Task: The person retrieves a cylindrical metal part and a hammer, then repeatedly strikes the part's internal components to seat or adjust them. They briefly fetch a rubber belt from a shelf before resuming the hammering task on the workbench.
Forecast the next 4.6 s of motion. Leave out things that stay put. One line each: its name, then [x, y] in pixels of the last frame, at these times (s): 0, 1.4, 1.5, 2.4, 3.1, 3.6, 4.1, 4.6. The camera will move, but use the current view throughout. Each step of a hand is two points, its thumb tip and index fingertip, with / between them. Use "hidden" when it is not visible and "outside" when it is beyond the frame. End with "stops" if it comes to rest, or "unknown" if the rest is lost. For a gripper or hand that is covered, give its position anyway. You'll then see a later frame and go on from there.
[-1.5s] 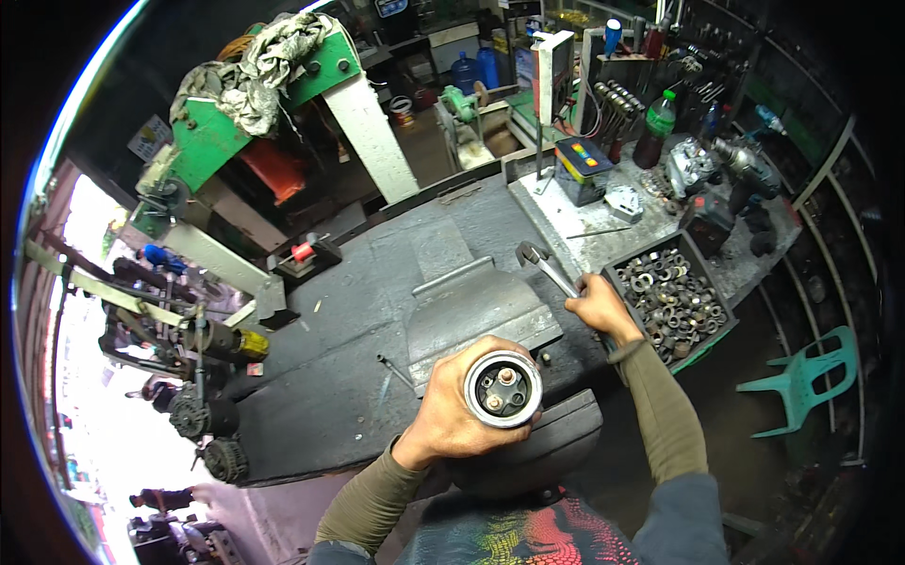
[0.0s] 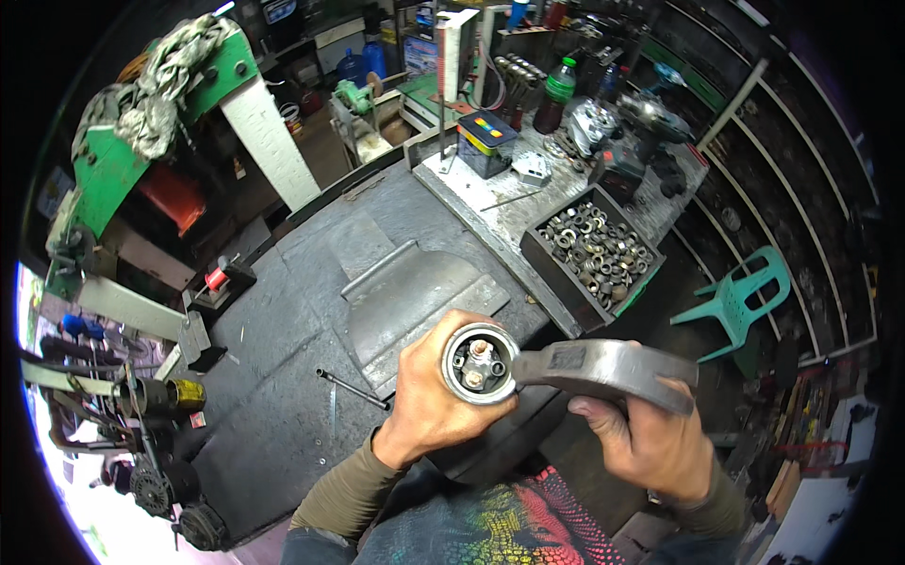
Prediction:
grooved metal pulley: [481, 363] [464, 372] [469, 371] [468, 364] [463, 372] [470, 372] [484, 363] [463, 362]
claw hammer with blue handle: [615, 379] [616, 314] [619, 297] [625, 265] [590, 279] [627, 326] [663, 342] [671, 342]
left hand: [511, 385]/[498, 336] [512, 374]/[466, 331] [512, 369]/[470, 332] [540, 365]/[479, 313] [557, 420]/[432, 329] [517, 384]/[478, 329] [515, 389]/[489, 327] [538, 375]/[482, 307]
right hand: [594, 417]/[613, 375] [602, 349]/[592, 318] [600, 334]/[592, 299] [611, 300]/[601, 278] [585, 306]/[568, 295] [608, 369]/[603, 329] [658, 395]/[668, 335] [636, 383]/[637, 343]

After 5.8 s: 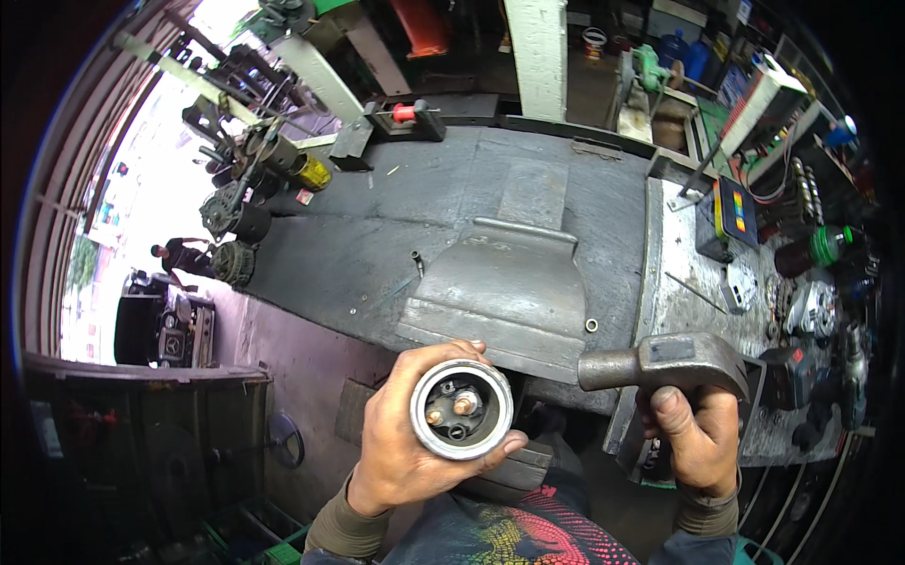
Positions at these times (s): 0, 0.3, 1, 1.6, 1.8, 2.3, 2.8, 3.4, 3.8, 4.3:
grooved metal pulley: [461, 410] [469, 412] [475, 406] [396, 427] [442, 411] [471, 407] [475, 399] [300, 446] [395, 424] [473, 423]
claw hammer with blue handle: [673, 370] [680, 363] [644, 373] [674, 317] [661, 311] [574, 244] [560, 72] [628, 224] [677, 267] [642, 272]
left hand: [517, 445]/[466, 357] [512, 429]/[466, 361] [517, 428]/[470, 359] [490, 476]/[373, 349] [529, 439]/[430, 353] [527, 412]/[450, 360] [525, 404]/[456, 359] [328, 481]/[310, 379] [444, 475]/[392, 372] [537, 432]/[458, 366]
right hand: [648, 398]/[642, 372] [647, 404]/[655, 352] [609, 416]/[598, 375] [648, 353]/[644, 324] [631, 351]/[629, 321] [546, 312]/[542, 262] [496, 106]/[518, 119] [595, 272]/[589, 245] [656, 278]/[659, 272] [612, 317]/[616, 280]

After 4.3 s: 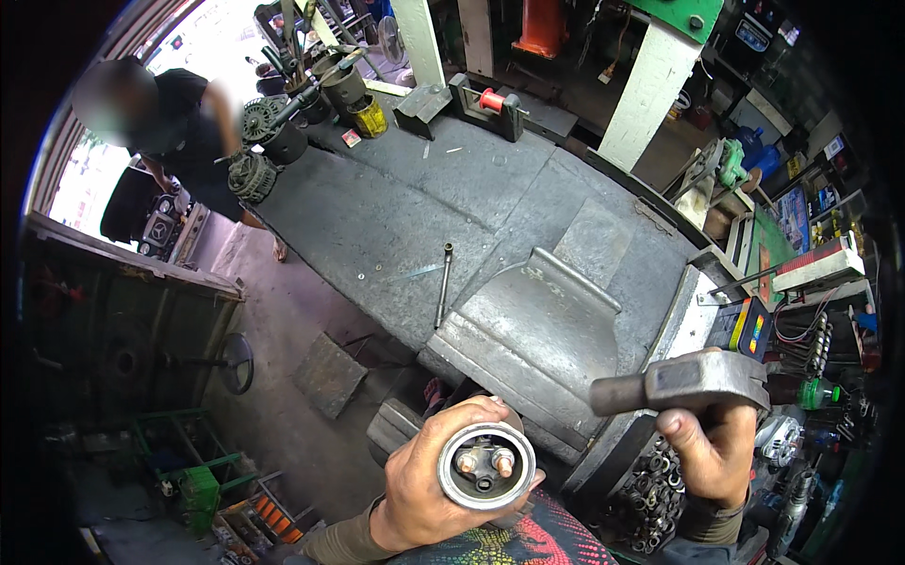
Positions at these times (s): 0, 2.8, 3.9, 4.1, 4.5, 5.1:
left hand: [539, 485]/[495, 410] [276, 513]/[256, 486] [204, 531]/[207, 532] [206, 530]/[211, 531] [178, 544]/[179, 544] [134, 553]/[136, 552]
right hand: [653, 420]/[663, 383] [203, 475]/[190, 445] [194, 472]/[194, 467] [203, 480]/[205, 475] [179, 485]/[178, 480] [187, 464]/[188, 462]

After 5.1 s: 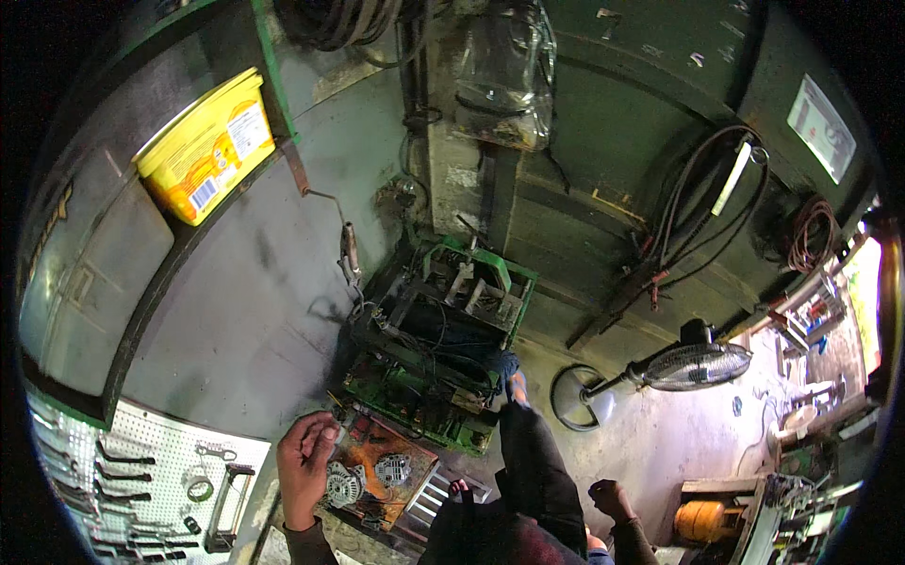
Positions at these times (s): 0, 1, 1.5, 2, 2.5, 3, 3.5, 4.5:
bundle of rubber belts: [346, 21] [346, 21] [346, 21] [346, 21] [346, 21] [346, 21] [264, 20] [242, 49]
right hand: [585, 498]/[586, 495] [548, 416]/[551, 413] [532, 387]/[532, 382] [531, 355]/[518, 354] [541, 241]/[531, 229] outside unknown

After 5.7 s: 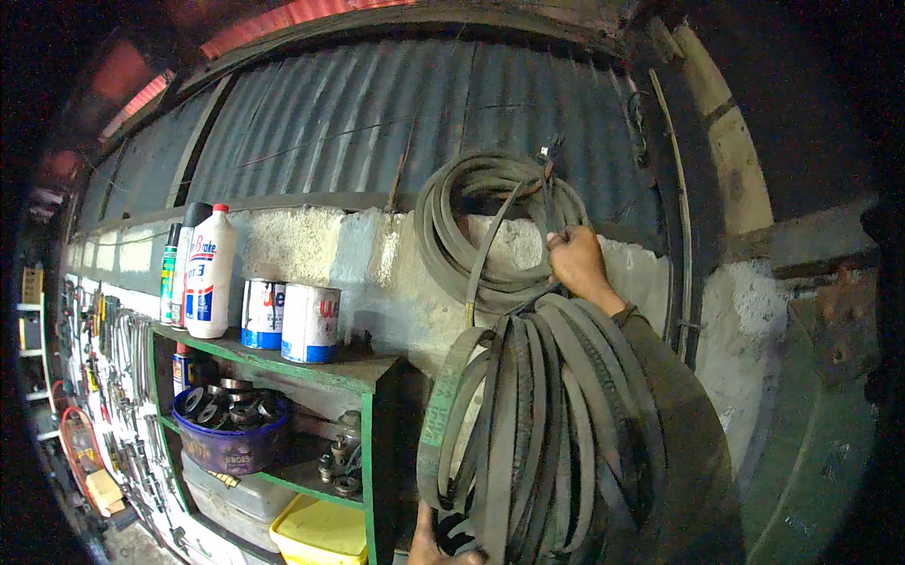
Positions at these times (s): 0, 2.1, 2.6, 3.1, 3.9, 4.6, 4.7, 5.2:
bundle of rubber belts: [537, 431] outside hidden hidden outside hidden hidden hidden
left hand: [470, 548]/[434, 490] [379, 553]/[367, 548] outside unknown
right hand: [549, 230]/[554, 248] [592, 550]/[587, 540] unknown

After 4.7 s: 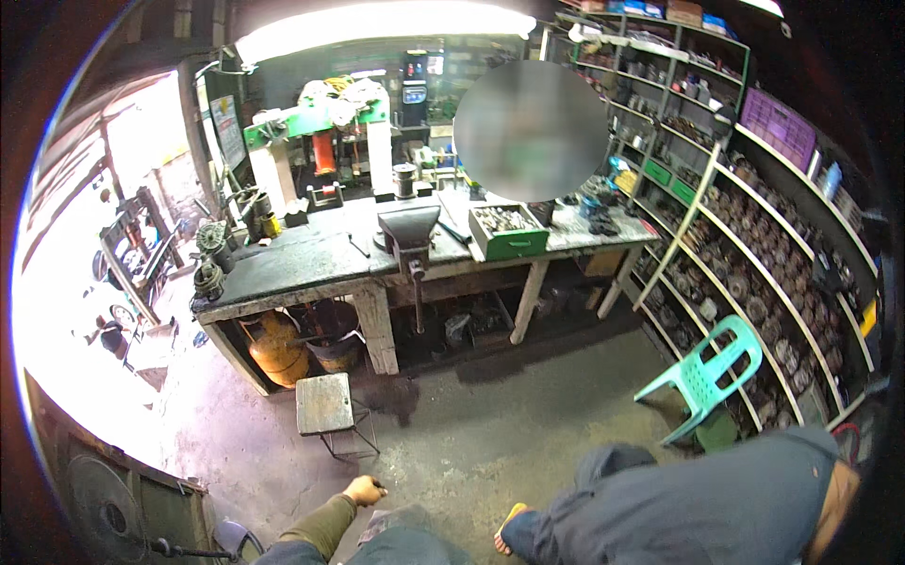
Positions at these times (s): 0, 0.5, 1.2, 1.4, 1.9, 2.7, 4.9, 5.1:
claw hammer with blue handle: [450, 229] [450, 229] [450, 229] [450, 229] [450, 229] [445, 229] [400, 147] [401, 101]
left hand: [386, 492]/[381, 492] [365, 449]/[361, 453] [425, 344]/[424, 343] [415, 284]/[412, 283] [404, 194]/[382, 184] [413, 166]/[379, 175] [426, 189]/[399, 182] [425, 188]/[399, 181]
right hand: [557, 508]/[557, 506] [486, 461]/[488, 464] [498, 446]/[501, 449] [512, 373]/[514, 372] [456, 246]/[457, 243] [445, 243]/[443, 232] [406, 153]/[400, 150] [395, 122]/[390, 122]

